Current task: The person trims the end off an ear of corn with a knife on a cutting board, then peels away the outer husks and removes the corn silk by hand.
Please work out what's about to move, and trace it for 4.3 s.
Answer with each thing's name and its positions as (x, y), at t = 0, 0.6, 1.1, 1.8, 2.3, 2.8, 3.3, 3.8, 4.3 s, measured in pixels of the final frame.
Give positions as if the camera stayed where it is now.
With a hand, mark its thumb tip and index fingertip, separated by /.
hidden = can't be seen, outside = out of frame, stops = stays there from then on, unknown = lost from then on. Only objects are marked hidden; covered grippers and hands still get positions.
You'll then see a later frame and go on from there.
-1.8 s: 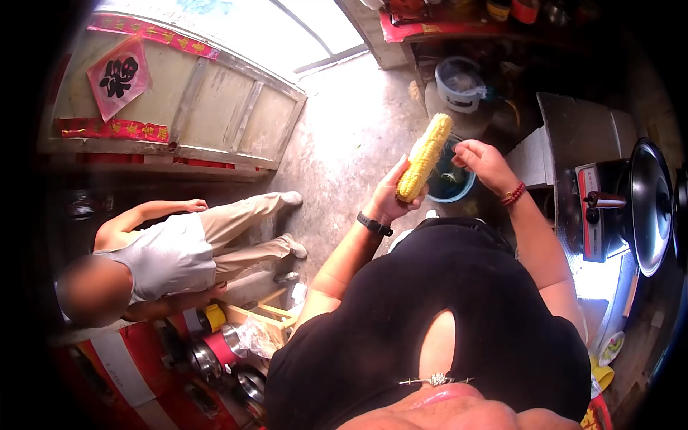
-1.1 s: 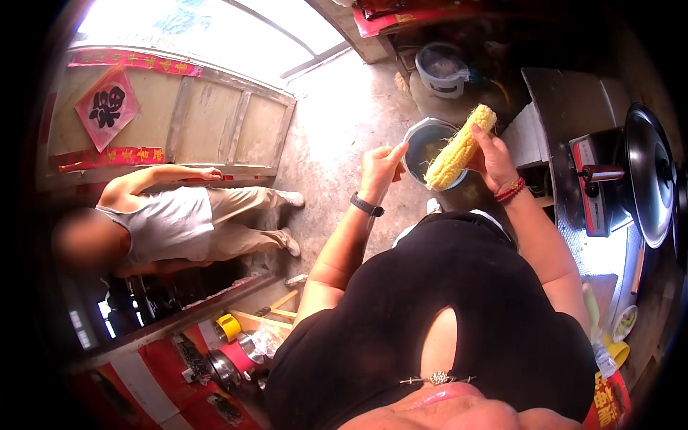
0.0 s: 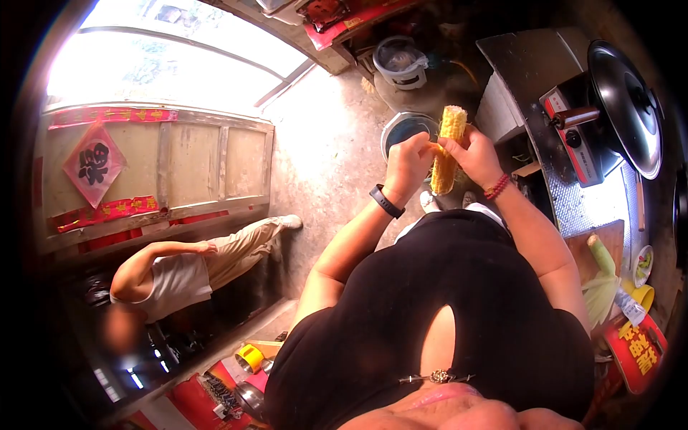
husked yellow corn cob: (447, 150) (462, 151) (532, 175) (594, 229) (580, 220) (584, 211) stops
ear of corn in green husk: (601, 256) (601, 256) (601, 256) (601, 256) (601, 256) (595, 249) (610, 254) (562, 206) (407, 141)
left hand: (430, 148)/(423, 151) (432, 130)/(429, 133) (387, 135)/(380, 112) (406, 147)/(404, 124) (397, 177)/(393, 161) (414, 168)/(410, 151) (411, 173)/(408, 156) (447, 165)/(444, 144) (414, 165)/(408, 138)
right hand: (442, 141)/(451, 134) (464, 138)/(465, 136) (549, 166)/(540, 167) (604, 219)/(599, 233) (590, 204)/(592, 217) (606, 242)/(608, 238) (609, 256)/(620, 243) (558, 216)/(568, 194) (404, 140)/(404, 124)

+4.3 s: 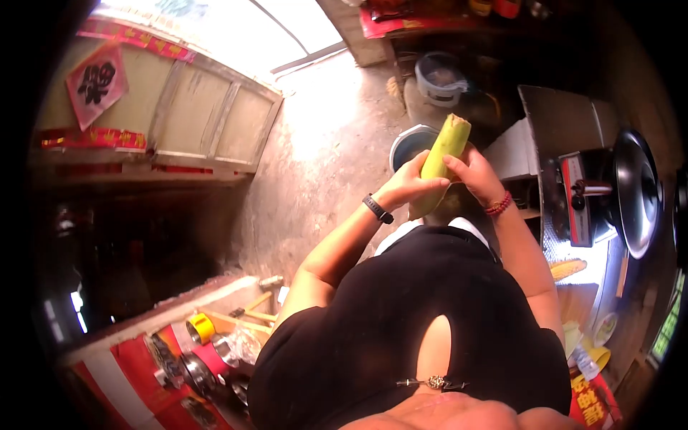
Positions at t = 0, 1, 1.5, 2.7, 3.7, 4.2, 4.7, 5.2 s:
ear of corn in green husk: (443, 159) (426, 168) (450, 163) (548, 320) (551, 313) stops
steel cleaver with dark handle: hidden hidden hidden (542, 371) (548, 399) (568, 332) (568, 326) (570, 315)
left hand: (448, 185)/(444, 156) (417, 160)/(433, 159) (456, 178)/(458, 165) (537, 327)/(551, 316) (543, 316)/(554, 304) stops
right hand: (447, 159)/(447, 142) (441, 153)/(426, 163) (472, 201)/(471, 178) (530, 380)/(533, 381) (543, 389)/(541, 385) (546, 349)/(545, 351) (550, 347)/(548, 348) (554, 332)/(551, 337)

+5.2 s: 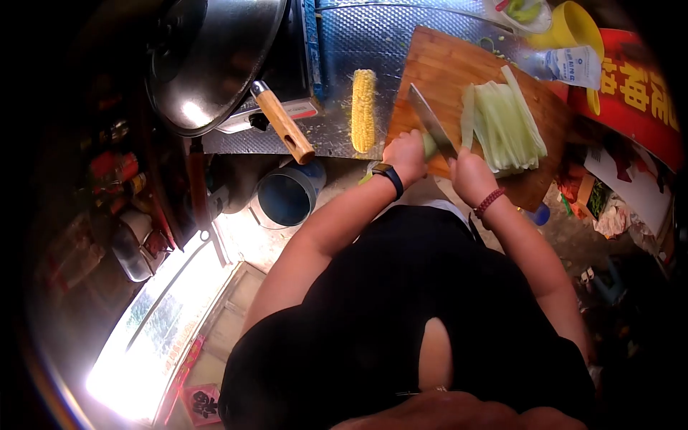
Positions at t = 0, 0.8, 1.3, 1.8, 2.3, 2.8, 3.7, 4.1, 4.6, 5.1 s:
ear of corn in green husk: (424, 145) (427, 145) (426, 145) (428, 144) (424, 144) (428, 145) (360, 221) (341, 261) (271, 312) (251, 327)
steel cleaver with dark handle: (432, 124) (428, 118) (428, 116) (431, 113) (418, 103) (532, 126) (550, 135) (538, 178) (538, 178) hidden
small stem end of corn: hidden hidden hidden hidden hidden hidden hidden hidden (268, 316) (241, 333)
left hand: (422, 163)/(413, 143) (422, 166)/(414, 143) (424, 163)/(414, 141) (421, 161)/(415, 141) (423, 161)/(415, 139) (422, 162)/(415, 141) (370, 232)/(355, 220) (349, 266)/(335, 251) (284, 317)/(266, 309) (259, 327)/(247, 324)
right hand: (451, 161)/(461, 164) (455, 165)/(458, 154) (452, 155)/(457, 152) (456, 160)/(459, 154) (440, 145)/(445, 138) (532, 153)/(540, 142) (536, 162)/(541, 154) (344, 267)/(342, 252) (263, 315)/(262, 312) (236, 334)/(236, 329)

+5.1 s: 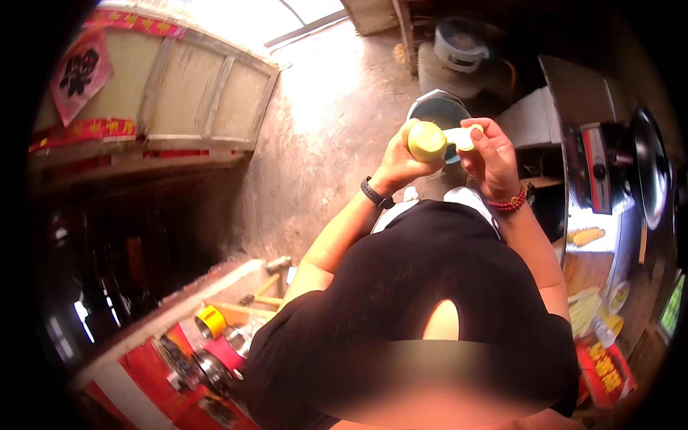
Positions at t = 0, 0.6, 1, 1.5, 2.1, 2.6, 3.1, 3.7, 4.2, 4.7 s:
ear of corn in green husk: (426, 141) (457, 117) (354, 133) (395, 133) (435, 106) (439, 133) (434, 129) (416, 129) (413, 131) (408, 131)
small stem end of corn: (468, 138) (500, 111) (593, 165) hidden hidden hidden hidden hidden hidden hidden
left hand: (443, 163)/(433, 133) (469, 128)/(458, 101) (374, 127)/(362, 116) (402, 143)/(396, 144) (429, 143)/(416, 120) (401, 112)/(435, 107) (418, 119)/(426, 110) (425, 125)/(406, 113) (422, 126)/(405, 117) (417, 127)/(400, 120)
right hand: (476, 129)/(465, 125) (504, 94)/(495, 94) (578, 102)/(556, 110) (462, 106)/(460, 115) (456, 125)/(438, 86) (455, 126)/(433, 120) (452, 130)/(452, 119) (450, 137)/(452, 136) (448, 138)/(449, 137) (447, 145)/(448, 143)

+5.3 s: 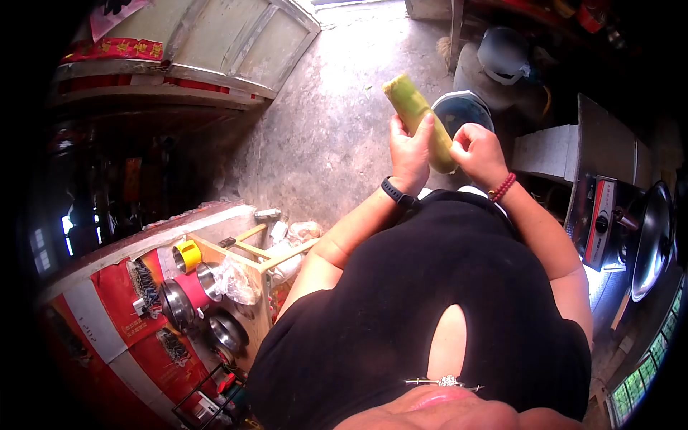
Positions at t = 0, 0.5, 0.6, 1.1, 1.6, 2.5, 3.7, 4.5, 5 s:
left hand: (428, 117)/(416, 108) (430, 116)/(415, 107) (432, 117)/(415, 108) (427, 115)/(421, 107) (427, 115)/(429, 111) (421, 117)/(431, 109) (434, 123)/(437, 111) (424, 117)/(431, 110) (431, 126)/(436, 113)
right hand: (457, 143)/(461, 145) (454, 142)/(456, 141) (454, 142)/(456, 142) (461, 135)/(461, 138) (451, 124)/(448, 130) (463, 109)/(461, 114) (450, 134)/(443, 122) (456, 136)/(448, 121) (464, 127)/(454, 113)

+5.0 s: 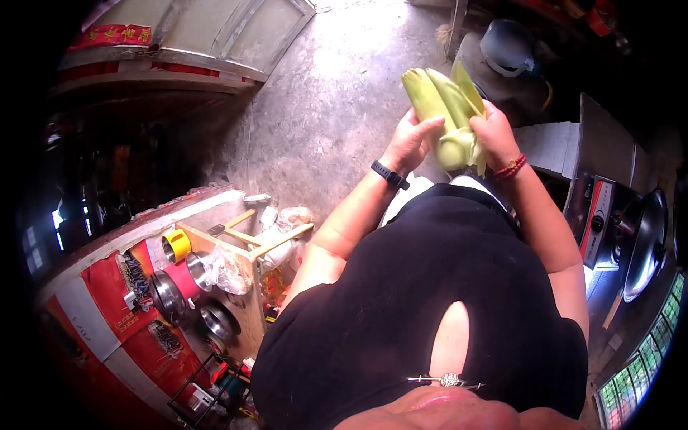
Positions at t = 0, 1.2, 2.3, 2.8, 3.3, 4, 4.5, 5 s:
ear of corn in green husk: (437, 118) (428, 119) (446, 123) (447, 123) (453, 121) (451, 121) stops
left hand: (438, 116)/(441, 103) (424, 111)/(442, 109) (442, 126)/(452, 117) (442, 136)/(455, 120) (445, 151)/(452, 134) (430, 145)/(434, 132) (436, 129)/(426, 127) (428, 131)/(431, 118)
right hand: (470, 120)/(460, 104) (457, 121)/(449, 115) (448, 128)/(444, 127) (447, 127)/(446, 123) (447, 125)/(450, 122) (447, 125)/(448, 120) (448, 130)/(450, 118) (457, 130)/(450, 117)

